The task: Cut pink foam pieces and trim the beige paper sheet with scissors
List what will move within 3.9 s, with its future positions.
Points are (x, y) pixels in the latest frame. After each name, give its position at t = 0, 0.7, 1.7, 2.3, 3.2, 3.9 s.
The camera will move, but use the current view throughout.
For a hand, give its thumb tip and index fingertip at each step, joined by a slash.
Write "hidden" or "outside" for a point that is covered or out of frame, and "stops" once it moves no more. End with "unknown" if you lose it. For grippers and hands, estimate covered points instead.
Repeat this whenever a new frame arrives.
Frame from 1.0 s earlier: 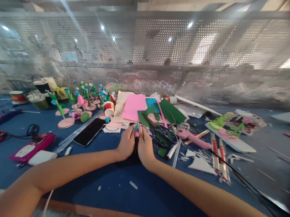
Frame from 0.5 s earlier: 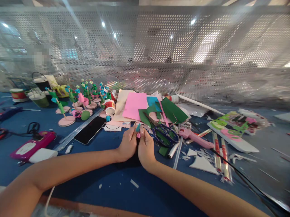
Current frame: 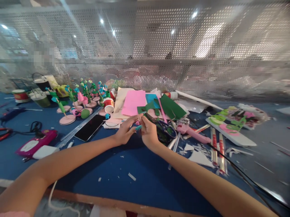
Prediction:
left hand: (139, 126)/(143, 117) (138, 124)/(137, 114) (136, 122)/(136, 126) (134, 124)/(136, 128) (136, 121)/(139, 124) (134, 124)/(137, 126)
right hand: (139, 121)/(137, 125) (144, 117)/(140, 123) (139, 120)/(138, 127) (139, 120)/(138, 127) (139, 122)/(136, 128) (138, 123)/(135, 127)

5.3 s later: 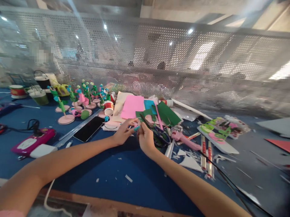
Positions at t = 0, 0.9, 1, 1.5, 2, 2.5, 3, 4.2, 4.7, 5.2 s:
small pink foam flower: (135, 125) (129, 120) (129, 120) (133, 125) (133, 122) (132, 124) stops
left hand: (138, 128)/(139, 125) (132, 123)/(130, 116) (133, 123)/(131, 117) (135, 127)/(136, 122) (134, 125)/(134, 120) (134, 125)/(133, 123) (136, 127)/(136, 121) (135, 126)/(137, 121) stops
right hand: (139, 127)/(138, 132) (139, 126)/(138, 128) (139, 126)/(138, 128) (140, 124)/(137, 125) stops

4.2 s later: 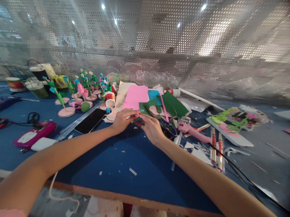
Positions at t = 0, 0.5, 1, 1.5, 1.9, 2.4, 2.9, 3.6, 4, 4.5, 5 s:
small pink foam flower: (137, 115) (137, 116) (136, 116) (136, 116) (136, 116) (136, 116) (136, 117) (136, 117) (138, 114) (134, 110) (130, 109)
left hand: (138, 117)/(140, 112) (138, 117)/(140, 114) (136, 117)/(140, 114) (136, 116)/(140, 112) (136, 117)/(140, 113) (137, 117)/(141, 114) (137, 118)/(141, 115) (137, 118)/(140, 115) (139, 117)/(140, 111) (135, 113)/(135, 106) (129, 111)/(131, 106)

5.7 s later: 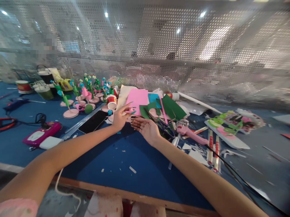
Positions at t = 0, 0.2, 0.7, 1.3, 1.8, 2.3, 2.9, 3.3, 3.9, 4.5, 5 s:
small pink foam flower: (131, 110) (131, 110) (130, 111) hidden hidden (101, 117) (101, 117) (101, 117) (101, 117) (101, 117) hidden
pink foam sheet: (137, 101) (137, 101) (137, 101) (137, 101) (137, 101) (136, 100) (140, 95) (151, 75) (155, 81) (174, 87) (172, 101)
beige paper sheet: (123, 97) (123, 97) (123, 97) (123, 97) (123, 97) (123, 97) (123, 97) (123, 97) (123, 97) (133, 96) (135, 96)
left hand: (132, 113)/(132, 104) (131, 113)/(132, 109) (132, 113)/(132, 108) (115, 115)/(112, 114) (108, 116)/(102, 115) (138, 118)/(138, 111) (136, 106)/(137, 99) (137, 95)/(142, 92) (141, 95)/(138, 90) (136, 110)/(126, 101) (132, 99)/(126, 88)
right hand: (143, 121)/(137, 119) (143, 121)/(137, 119) (142, 121)/(137, 119) (142, 121)/(137, 119) (140, 122)/(134, 122) (148, 120)/(144, 121) (146, 120)/(141, 122) (150, 115)/(148, 114) (156, 87)/(158, 88) (177, 89)/(181, 93) (174, 99)/(184, 101)

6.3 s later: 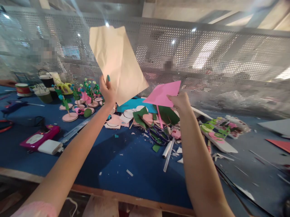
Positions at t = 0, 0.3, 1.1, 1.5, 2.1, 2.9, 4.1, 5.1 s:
pink foam sheet: hidden hidden hidden hidden hidden (146, 101) (139, 101) (139, 102)
beige paper sheet: (118, 65) (125, 66) (144, 102) (138, 119) (133, 131) (134, 139) (134, 139) (137, 140)
left hand: (109, 80)/(105, 74) (111, 78)/(107, 72) (127, 90)/(128, 86) (126, 86)/(126, 81) (127, 91)/(125, 96) (128, 100)/(128, 100) (125, 102)/(125, 99) (125, 104)/(126, 101)

